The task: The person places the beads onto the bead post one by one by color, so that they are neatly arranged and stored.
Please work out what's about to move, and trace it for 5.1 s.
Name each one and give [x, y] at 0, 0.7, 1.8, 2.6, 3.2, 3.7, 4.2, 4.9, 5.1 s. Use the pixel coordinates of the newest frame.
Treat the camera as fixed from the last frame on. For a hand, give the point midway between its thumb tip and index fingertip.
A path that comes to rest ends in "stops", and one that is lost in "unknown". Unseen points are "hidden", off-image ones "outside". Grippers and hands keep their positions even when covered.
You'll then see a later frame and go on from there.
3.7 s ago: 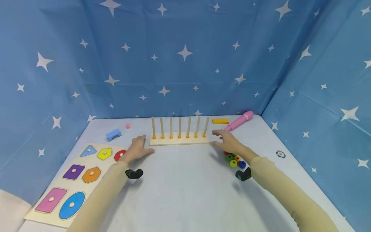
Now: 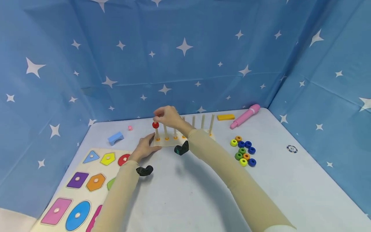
red bead: [155, 124] [158, 138] stops
yellow bead: [234, 142] [234, 142] [233, 142] [219, 112] [180, 111] [164, 117] [167, 137] stops
right hand: [156, 116] [204, 103] [237, 142] [224, 111] [184, 109] [167, 115] [167, 115] [220, 121] [232, 136]

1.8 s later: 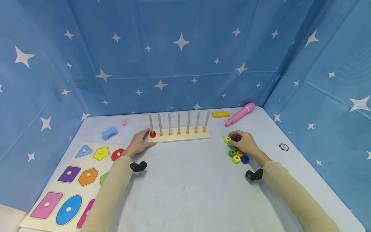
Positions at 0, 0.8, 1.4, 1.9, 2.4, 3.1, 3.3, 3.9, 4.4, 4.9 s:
yellow bead: [228, 140] [215, 110] [176, 107] [160, 113] [162, 134] stops
right hand: [232, 139] [219, 108] [180, 106] [162, 111] [162, 111] [215, 119] [227, 134] [238, 156] stops

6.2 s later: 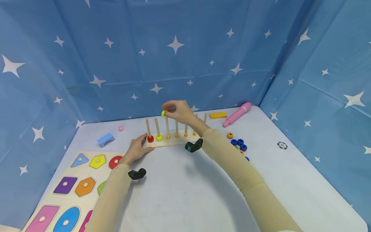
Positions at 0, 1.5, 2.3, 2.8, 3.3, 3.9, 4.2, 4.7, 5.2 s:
yellow bead: [165, 114] [159, 135] stops
orange bead: [230, 135] [230, 135] [230, 135] [228, 136] [228, 134] [205, 109] [184, 111] [167, 116] [168, 137]
right hand: [165, 111] [158, 114] [230, 121] [233, 135] [232, 132] [208, 108] [186, 109] [168, 114] [167, 116]

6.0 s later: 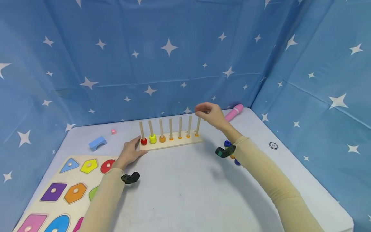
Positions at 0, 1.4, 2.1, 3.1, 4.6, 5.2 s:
orange bead: [232, 156] [233, 154] [221, 124] [164, 116] [162, 136] [162, 136]
right hand: [198, 111] [236, 153] [225, 122] [165, 114] [204, 110] [234, 134]

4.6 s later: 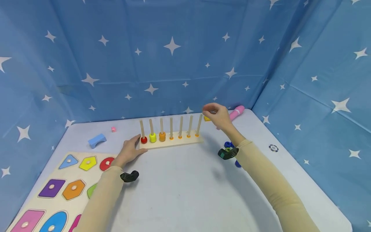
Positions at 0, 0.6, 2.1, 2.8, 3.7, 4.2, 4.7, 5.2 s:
green bead: [229, 151] [229, 151] [226, 141] [187, 114] [171, 123] [171, 137] stops
right hand: [206, 110] [235, 135] [230, 139] [190, 112] [173, 115] [188, 117] [214, 135] [225, 150]

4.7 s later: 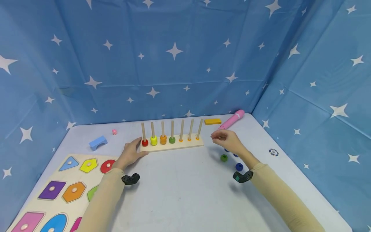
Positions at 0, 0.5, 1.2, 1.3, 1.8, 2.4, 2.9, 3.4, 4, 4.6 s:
green bead: [224, 158] [224, 158] [220, 154] [218, 150] [199, 124] [175, 118] [172, 137] stops
right hand: [215, 138] [225, 153] [223, 153] [221, 149] [202, 123] [177, 117] [175, 118] [200, 114] [231, 137] [230, 147]

